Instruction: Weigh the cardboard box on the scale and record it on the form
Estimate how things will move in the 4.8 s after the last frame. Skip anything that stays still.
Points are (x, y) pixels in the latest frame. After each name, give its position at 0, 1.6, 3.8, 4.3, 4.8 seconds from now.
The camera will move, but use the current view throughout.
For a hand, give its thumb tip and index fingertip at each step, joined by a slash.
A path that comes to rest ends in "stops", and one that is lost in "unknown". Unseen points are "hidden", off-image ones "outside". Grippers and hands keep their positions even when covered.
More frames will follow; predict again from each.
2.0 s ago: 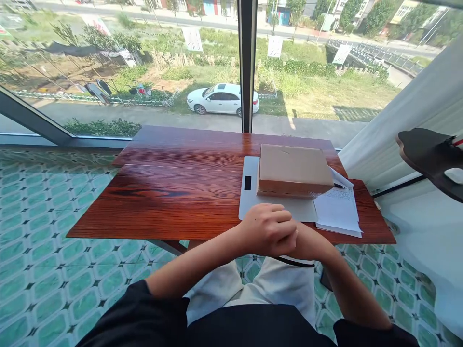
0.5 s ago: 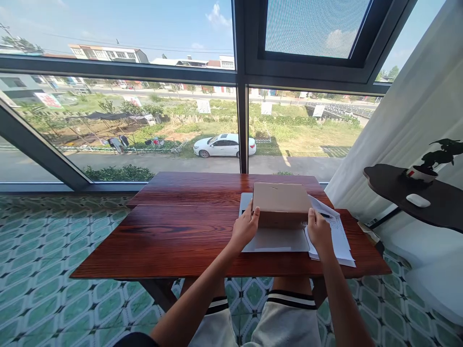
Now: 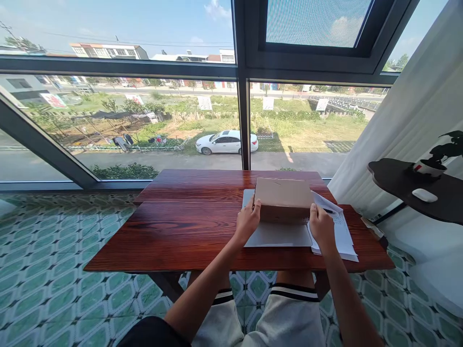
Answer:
brown cardboard box: (283, 199) (212, 197) (199, 211) (211, 209) (211, 209)
left hand: (258, 201)/(256, 193) (175, 209)/(179, 199) (162, 221)/(165, 214) (194, 217)/(187, 195) (309, 250)/(328, 246)
right hand: (313, 206)/(308, 210) (243, 203)/(239, 208) (222, 224)/(227, 212) (263, 218)/(259, 210) (322, 203)/(319, 200)

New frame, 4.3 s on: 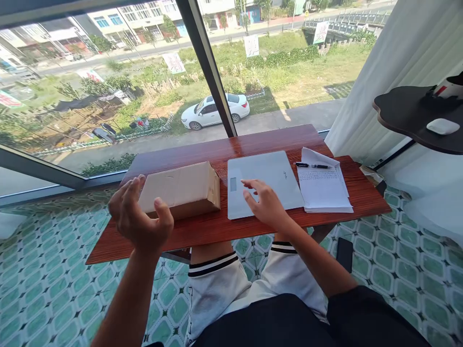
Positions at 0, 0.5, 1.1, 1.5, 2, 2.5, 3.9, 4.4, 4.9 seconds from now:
black and white pen: (313, 166) (313, 166) (311, 166) (312, 166) (336, 166) (329, 176) stops
left hand: (163, 203)/(137, 182) (297, 215)/(316, 209) (332, 235)/(346, 228) (330, 229)/(342, 218) (329, 227)/(337, 220) (331, 229)/(338, 222) (331, 229)/(335, 222) (332, 232)/(335, 222) (331, 234)/(336, 221)
right hand: (244, 189)/(240, 181) (314, 160)/(311, 157) (319, 165)/(319, 159) (319, 168)/(319, 165) (320, 162)/(327, 167) (304, 172)/(312, 179) (307, 170)/(313, 180) stops

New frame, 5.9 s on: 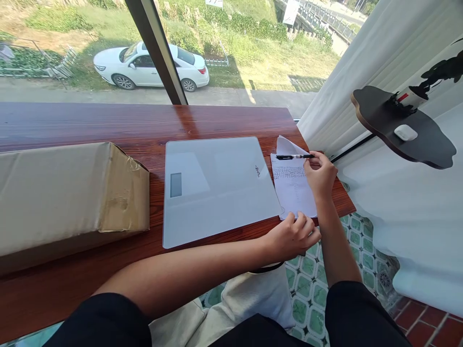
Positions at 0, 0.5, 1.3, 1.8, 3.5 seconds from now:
black and white pen: (296, 156) (290, 158) (287, 160) (288, 162) (300, 163)
right hand: (307, 162)/(308, 153) (303, 158)/(301, 158) (302, 162)/(301, 162) (305, 159)/(303, 160) (250, 171)/(250, 165)

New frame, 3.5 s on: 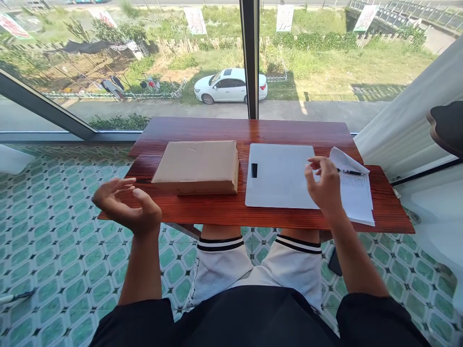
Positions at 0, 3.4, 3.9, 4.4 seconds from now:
brown cardboard box: (198, 167) (292, 156) (296, 157) (296, 157)
right hand: (309, 166)/(308, 163) (346, 166)/(323, 162) stops

